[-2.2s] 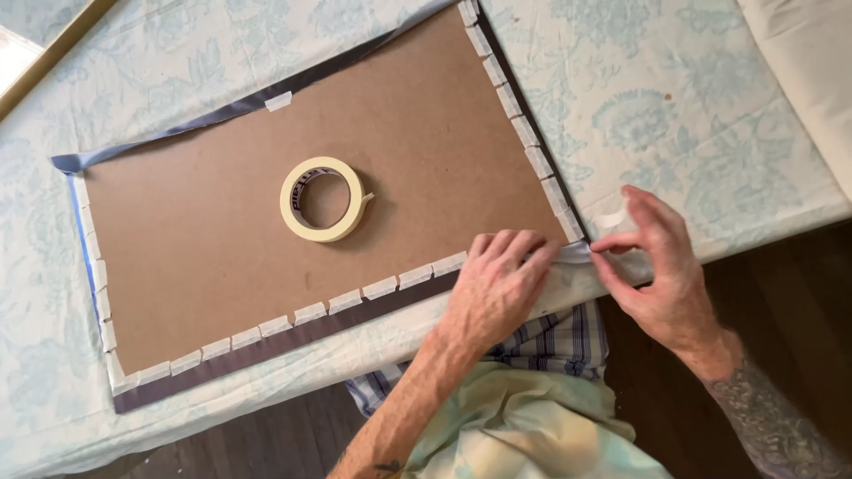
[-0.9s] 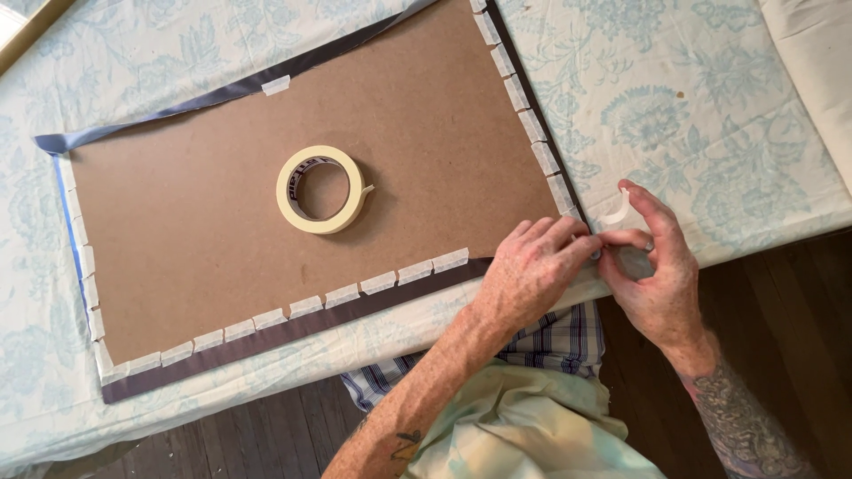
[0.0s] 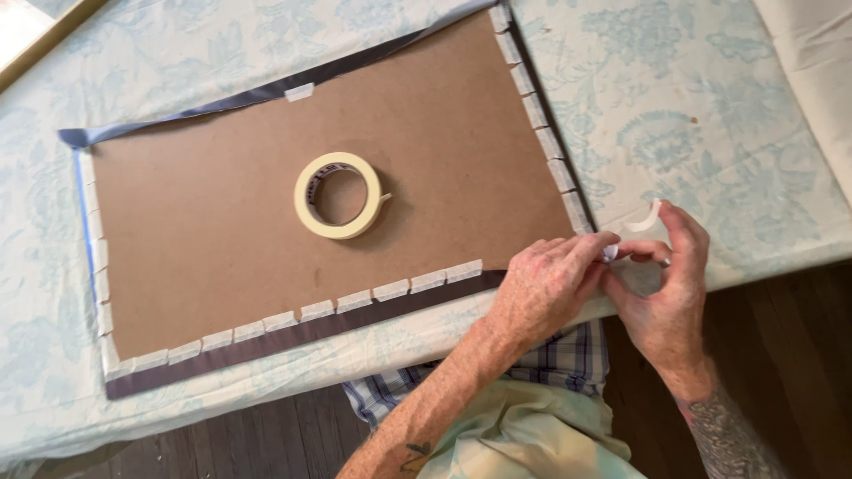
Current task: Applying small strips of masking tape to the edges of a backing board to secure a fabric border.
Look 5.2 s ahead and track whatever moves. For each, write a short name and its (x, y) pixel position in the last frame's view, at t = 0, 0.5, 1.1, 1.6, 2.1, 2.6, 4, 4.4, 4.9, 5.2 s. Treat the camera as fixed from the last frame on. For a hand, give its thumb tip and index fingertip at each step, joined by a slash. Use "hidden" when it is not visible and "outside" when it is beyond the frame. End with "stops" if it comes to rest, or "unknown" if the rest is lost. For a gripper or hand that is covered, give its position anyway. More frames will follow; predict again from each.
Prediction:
small strip of masking tape: (646, 220) (623, 207) (640, 191) (626, 188) (625, 192) (627, 187) (581, 230) (528, 263) (509, 259) (500, 265)
left hand: (600, 262)/(609, 244) (582, 271)/(583, 229) (583, 253)/(589, 253) (593, 261)/(602, 241) (599, 255)/(606, 244) (597, 243)/(593, 240) (639, 335)/(614, 267) (640, 334)/(616, 268) (639, 338)/(622, 274) (640, 338)/(622, 275)
right hand: (601, 270)/(657, 212) (602, 268)/(627, 194) (621, 257)/(641, 181) (602, 262)/(633, 175) (601, 263)/(629, 181) (604, 250)/(628, 174) (583, 248)/(566, 223) (541, 261)/(518, 258) (519, 264)/(513, 259) (512, 276)/(506, 266)

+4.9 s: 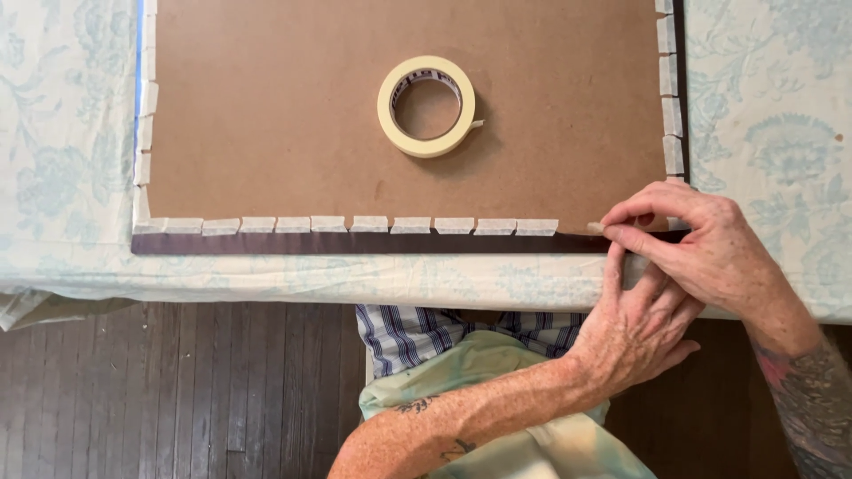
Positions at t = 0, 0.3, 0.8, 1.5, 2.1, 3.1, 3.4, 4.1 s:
small strip of masking tape: (598, 228) (585, 231) (569, 239) (568, 237) (564, 237) (564, 237) (564, 236) (574, 237)
right hand: (608, 235)/(603, 228) (596, 246)/(592, 234) (571, 237)/(580, 229) (565, 239)/(586, 234) (563, 245)/(584, 230) (560, 238)/(576, 223) (566, 245)/(578, 225) (578, 251)/(577, 212)

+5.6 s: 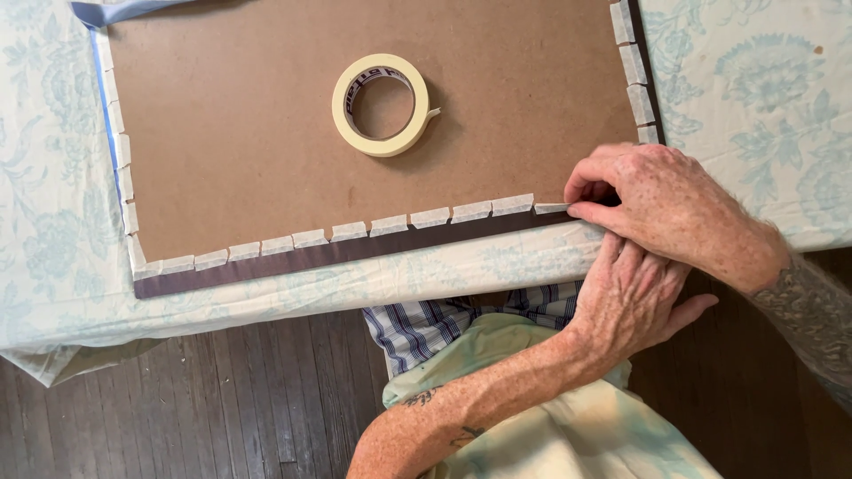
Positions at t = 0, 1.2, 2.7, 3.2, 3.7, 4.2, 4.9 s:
small strip of masking tape: (551, 208) (550, 203) (552, 198) (550, 199) (557, 196) (538, 194) (542, 203)
dark blue fabric border: (393, 243) (383, 255) (342, 263) (472, 245) (473, 252) (408, 246) (408, 246)
left hand: (712, 299)/(684, 237) (537, 195)/(534, 200) (536, 201)/(531, 186) (540, 215)/(528, 174) (533, 213)/(519, 188) (554, 246)/(531, 209) (575, 285)/(536, 213)
right hand: (573, 210)/(576, 208) (562, 209)/(578, 201) (556, 205)/(598, 209) (564, 210)/(590, 191) (581, 203)/(601, 180) (545, 206)/(570, 187) (549, 195)/(565, 174)

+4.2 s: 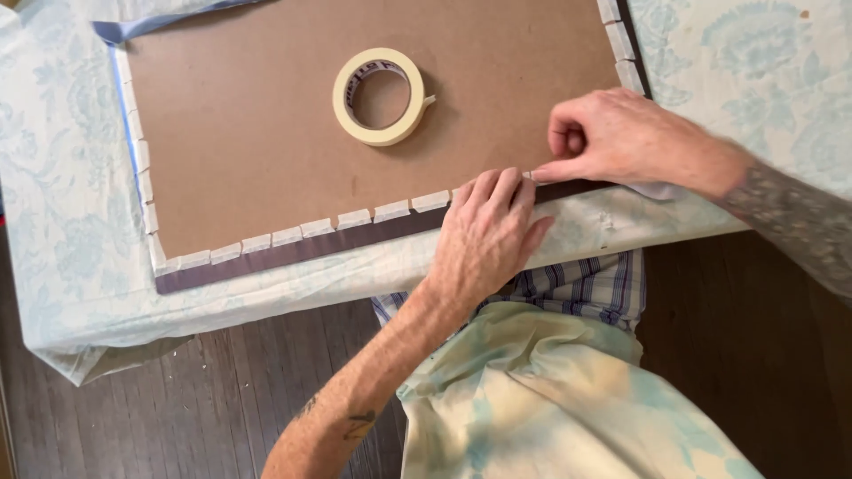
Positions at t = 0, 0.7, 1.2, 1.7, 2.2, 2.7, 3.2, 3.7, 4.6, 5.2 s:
roll of masking tape: (378, 96) (378, 96) (378, 96) (386, 92) (414, 115) (407, 86) stops
small strip of masking tape: hidden hidden hidden hidden (472, 112) (548, 170) (634, 237) (724, 132) (715, 109) (755, 70)
dark blue fabric border: (393, 228) (393, 228) (393, 228) (393, 228) (393, 228) (393, 228) (393, 228) (486, 186) (487, 177) (491, 176)
left hand: (549, 220)/(524, 184) (570, 254)/(529, 186) (562, 239)/(528, 179) (414, 129)/(415, 85) (463, 117)/(465, 110) (453, 78)/(453, 77) (519, 169)/(522, 103) (623, 175)/(636, 162) (643, 162)/(629, 167) (666, 169)/(685, 144)
right hand: (538, 181)/(562, 161) (543, 171)/(558, 150) (525, 135)/(535, 122) (437, 113)/(428, 82) (480, 123)/(478, 103) (472, 159)/(476, 146) (622, 259)/(627, 224) (672, 208)/(819, 119) (668, 172)/(784, 102) (687, 168)/(817, 66)

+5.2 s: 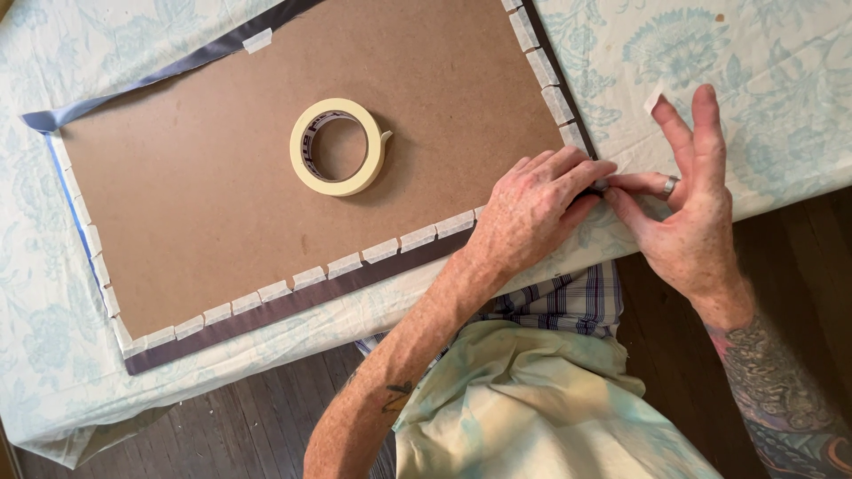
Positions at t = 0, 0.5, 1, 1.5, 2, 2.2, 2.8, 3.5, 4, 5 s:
small strip of masking tape: (654, 98) (646, 103) (633, 98) (621, 181) (575, 203) (541, 212) (530, 207) (530, 204) (537, 202) (539, 200)
dark blue fabric border: (383, 269) (388, 265) (386, 271) (310, 304) (295, 305) stops
left hand: (594, 195)/(607, 170) (605, 180)/(596, 180) (607, 197)/(608, 170) (599, 179)/(603, 177) (602, 183)/(608, 174) (586, 169)/(600, 171) (568, 164)/(599, 175) (586, 173)/(605, 174) (589, 167)/(605, 170) (590, 178)/(600, 179)
right hand: (612, 194)/(705, 96) (599, 202)/(700, 80) (613, 185)/(699, 72) (636, 187)/(641, 163) (589, 206)/(588, 196) (544, 217)/(571, 194) (530, 209)/(575, 208) (532, 202)/(569, 206) (531, 198)/(555, 192) (545, 233)/(529, 204)

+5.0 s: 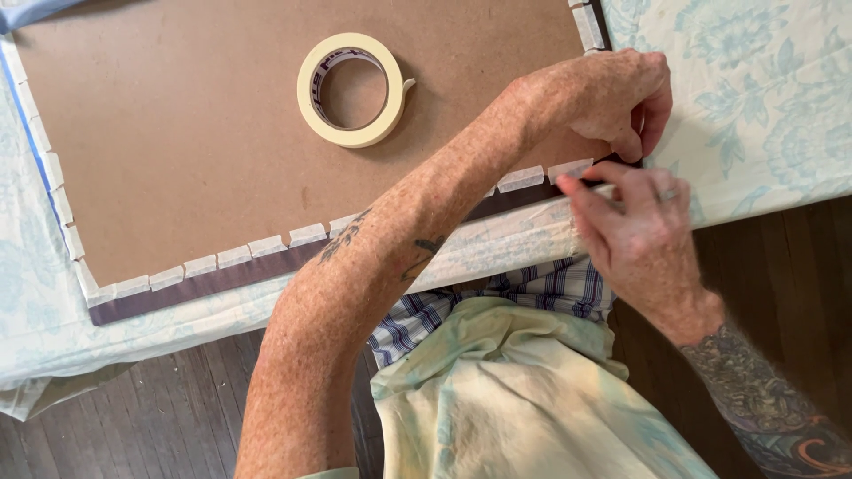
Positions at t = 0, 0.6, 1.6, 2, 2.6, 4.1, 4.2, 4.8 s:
dark blue fabric border: (296, 257) (294, 258) (295, 258) (294, 259) (355, 246) (349, 247) (350, 248) (312, 256)
left hand: (623, 152)/(634, 154) (627, 153)/(638, 157) (625, 156)/(638, 157) (625, 153)/(636, 155) (591, 85)/(582, 101) (555, 172)/(536, 174) (545, 170)/(536, 175) (537, 165)/(530, 167)
right hand: (571, 206)/(560, 174) (570, 224)/(580, 174) (577, 218)/(589, 163) (577, 215)/(580, 171) (590, 179)/(597, 142) (573, 177)/(593, 180) (573, 178)/(595, 180) (564, 174)/(596, 177)

